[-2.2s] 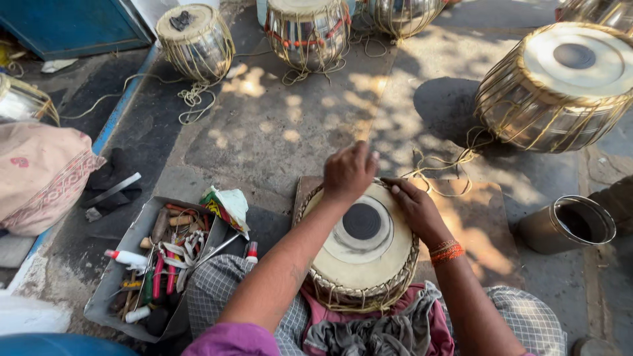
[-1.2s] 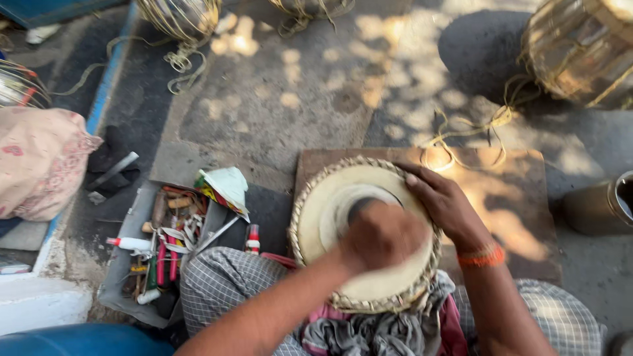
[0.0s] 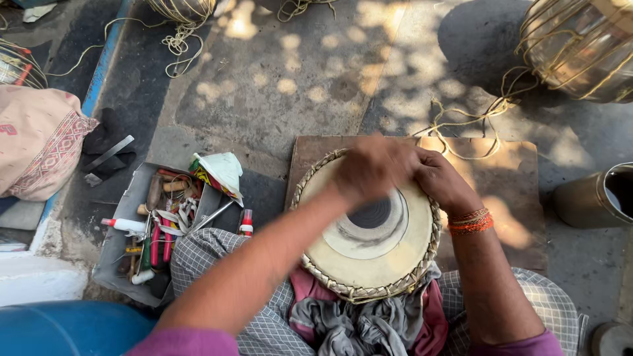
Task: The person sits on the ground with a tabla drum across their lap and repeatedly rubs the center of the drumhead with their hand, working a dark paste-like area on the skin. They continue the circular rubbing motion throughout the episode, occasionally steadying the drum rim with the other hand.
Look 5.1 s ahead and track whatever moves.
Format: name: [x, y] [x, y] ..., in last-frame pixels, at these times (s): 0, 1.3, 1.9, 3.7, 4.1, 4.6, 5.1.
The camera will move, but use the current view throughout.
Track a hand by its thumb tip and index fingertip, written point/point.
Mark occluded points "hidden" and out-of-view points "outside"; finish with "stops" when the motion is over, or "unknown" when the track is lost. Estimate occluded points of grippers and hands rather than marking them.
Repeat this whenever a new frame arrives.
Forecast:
tabla drum with braided rim: [366, 223] [368, 218] [373, 213] [372, 219] [372, 219] [372, 219] [410, 225]
small dark polishing stone: hidden hidden hidden [392, 178] [412, 145] hidden hidden
left hand: [418, 168]/[405, 166] [434, 167]/[421, 163] [407, 165]/[402, 159] unknown
right hand: [400, 162]/[386, 149] [412, 152]/[401, 150] [414, 145]/[401, 140] [388, 163]/[407, 171] [388, 153]/[409, 161] [387, 179]/[391, 172] [363, 234]/[375, 232]

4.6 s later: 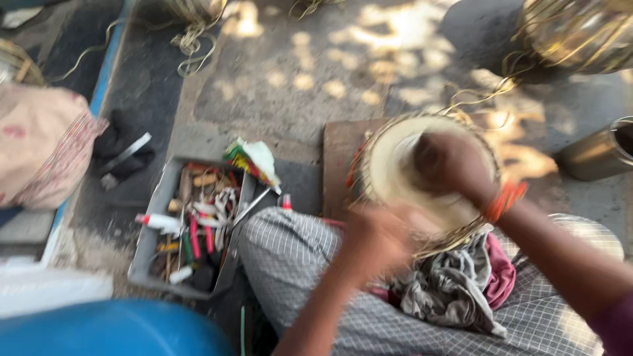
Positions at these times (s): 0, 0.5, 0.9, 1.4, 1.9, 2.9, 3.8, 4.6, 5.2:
tabla drum with braided rim: [425, 184] [437, 197] [443, 204] [432, 203] stops
left hand: [425, 229]/[440, 221] [416, 132]/[415, 121] [415, 137]/[416, 131] [411, 133]/[413, 128] [407, 134]/[406, 128] [401, 134]/[398, 129] [406, 135]/[403, 129] stops
right hand: [422, 151]/[425, 144] [405, 203]/[416, 201] [409, 207]/[419, 201] [415, 159]/[432, 160] [429, 142]/[445, 144] [410, 194]/[426, 192] [408, 210]/[424, 208] [410, 199]/[427, 198] [425, 169]/[438, 171]

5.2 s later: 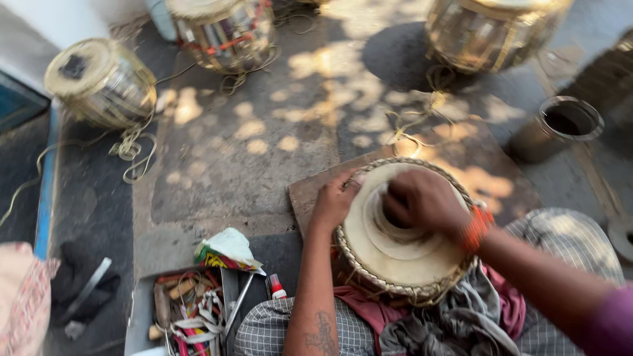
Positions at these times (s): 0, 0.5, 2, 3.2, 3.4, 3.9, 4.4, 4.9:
tabla drum with braided rim: [405, 232] [406, 233] [410, 226] [418, 223] [413, 224] [409, 228] [413, 229] [416, 228]
small dark polishing stone: hidden [385, 162] hidden hidden [397, 184] [397, 158] hidden hidden
right hand: [388, 210]/[401, 208] [374, 184]/[388, 181] [368, 257]/[376, 248] [391, 232]/[395, 218] [388, 197]/[399, 195] [379, 187]/[395, 184] [381, 205]/[393, 202] [384, 228]/[399, 225]

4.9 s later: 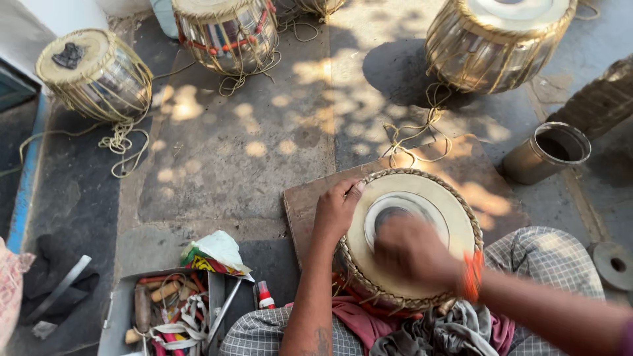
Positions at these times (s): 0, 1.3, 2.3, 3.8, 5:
right hand: [379, 240]/[394, 238] [379, 249]/[388, 243] [376, 222]/[385, 213] [378, 262]/[392, 254] [377, 257]/[384, 252]

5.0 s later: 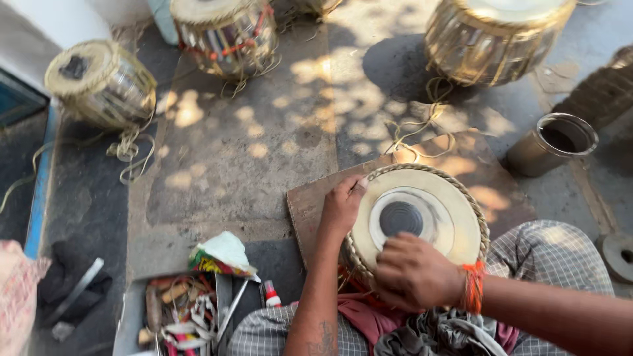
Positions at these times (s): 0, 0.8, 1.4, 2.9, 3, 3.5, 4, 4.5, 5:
tabla drum with braided rim: [415, 233] [420, 231] [421, 232] [424, 229] [426, 228] [424, 230] [419, 227] [420, 230] [428, 226]
left hand: [363, 181]/[361, 177] [358, 177]/[365, 178] [353, 178]/[363, 180] [354, 177]/[361, 178] [354, 176]/[360, 177] [351, 173]/[363, 175] [352, 174]/[361, 170] [353, 174]/[357, 171] [351, 180]/[352, 190]
right hand: [379, 255]/[386, 249] [373, 256]/[374, 247] [357, 212]/[364, 209] [357, 231]/[369, 226] [362, 231]/[373, 227] [355, 213]/[366, 208] [353, 204]/[361, 197] [356, 197]/[368, 194] [359, 208]/[373, 206]

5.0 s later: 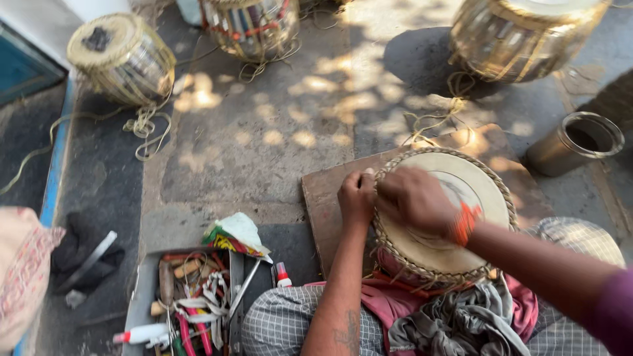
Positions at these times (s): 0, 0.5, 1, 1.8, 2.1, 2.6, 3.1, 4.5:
small dark polishing stone: hidden hidden hidden hidden hidden hidden [400, 208] [390, 157]
right hand: [378, 197]/[391, 195] [381, 210]/[396, 206] [380, 204]/[394, 202] [380, 201]/[389, 198] [376, 201]/[395, 198] [379, 213]/[389, 209] [384, 199]/[396, 196] [376, 176]/[388, 173]

